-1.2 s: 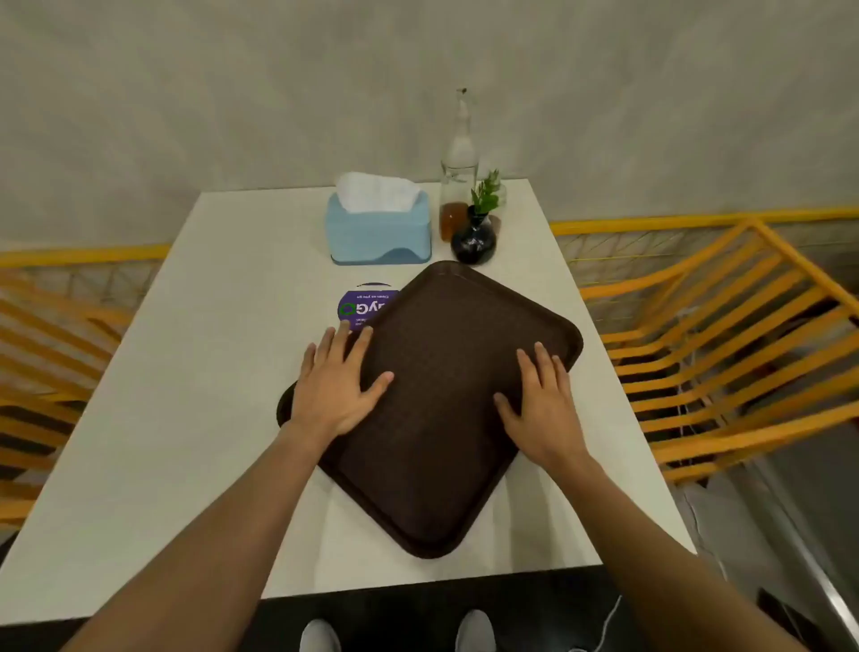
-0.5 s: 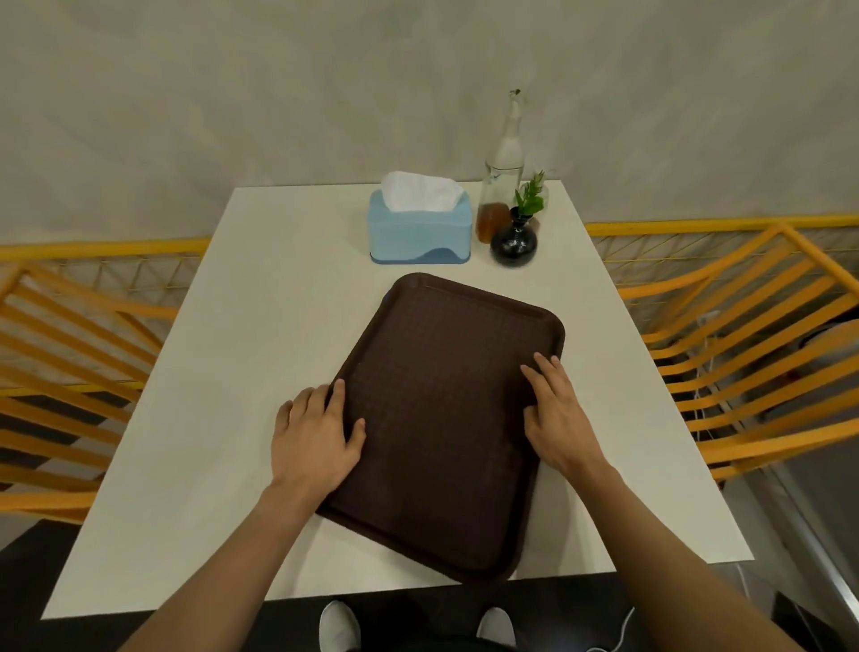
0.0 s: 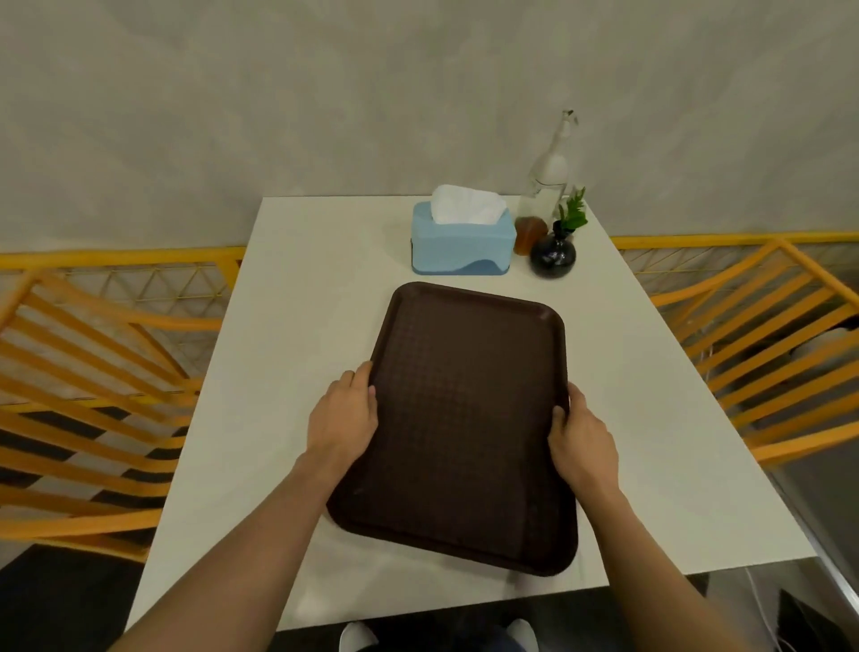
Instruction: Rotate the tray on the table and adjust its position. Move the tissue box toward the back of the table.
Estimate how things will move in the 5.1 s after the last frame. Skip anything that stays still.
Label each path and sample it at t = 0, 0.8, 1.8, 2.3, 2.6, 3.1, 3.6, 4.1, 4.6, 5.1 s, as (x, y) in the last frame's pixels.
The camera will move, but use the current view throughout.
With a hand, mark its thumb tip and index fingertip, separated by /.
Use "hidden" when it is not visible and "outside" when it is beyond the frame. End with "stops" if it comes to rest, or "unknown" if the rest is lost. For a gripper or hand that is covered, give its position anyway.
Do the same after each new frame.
dark brown plastic tray: (463, 414) (388, 417) (394, 415) (391, 413) (389, 410) (385, 412) stops
left hand: (372, 384)/(366, 363) (261, 413)/(251, 387) (250, 412)/(224, 374) (252, 418)/(224, 378) (254, 415)/(227, 376) (253, 414)/(224, 374) (286, 355)/(263, 319) (439, 242)/(399, 208) (465, 244)/(434, 213) (455, 248)/(423, 216)
right hand: (560, 406)/(568, 382) (453, 373)/(460, 345) (405, 399)/(439, 363) (406, 402)/(440, 365) (406, 397)/(440, 362) (405, 398)/(439, 363) (446, 344)/(478, 318) (494, 243)/(517, 217) (484, 246)/(511, 213) (477, 252)/(499, 227)

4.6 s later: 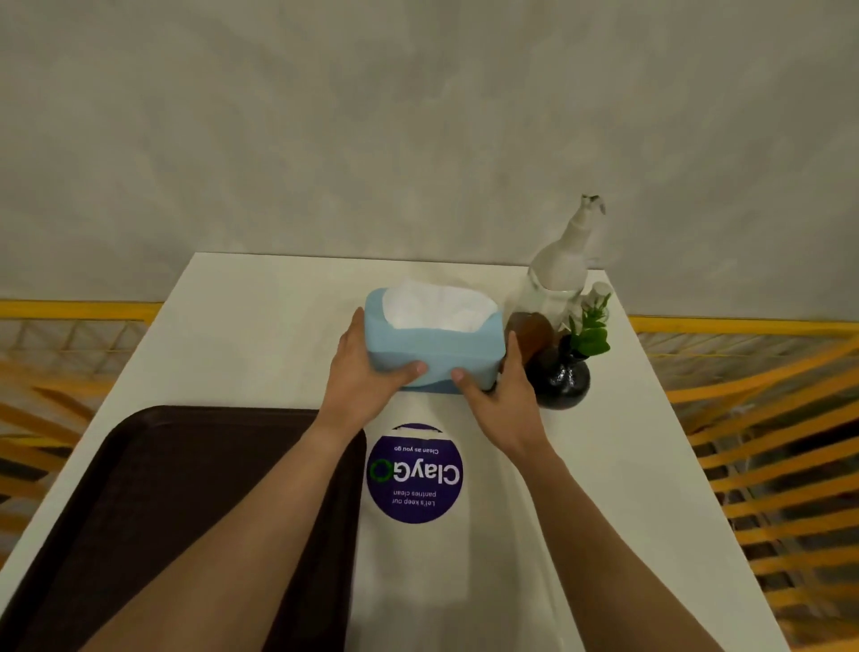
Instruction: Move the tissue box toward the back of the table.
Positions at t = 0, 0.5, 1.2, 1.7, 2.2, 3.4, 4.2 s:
light blue tissue box: (435, 340) (425, 335) (246, 313) (186, 291) (218, 265) (247, 256) (245, 255)
left hand: (428, 365)/(389, 314) (412, 369)/(373, 317) (194, 353)/(153, 285) (124, 327)/(80, 265) (171, 289)/(136, 239) (203, 286)/(190, 260) (203, 285)/(190, 262)
right hand: (455, 368)/(499, 322) (446, 372)/(483, 334) (250, 356)/(309, 309) (187, 330)/(249, 286) (223, 293)/(275, 259) (247, 278)/(291, 250) (249, 277)/(287, 250)

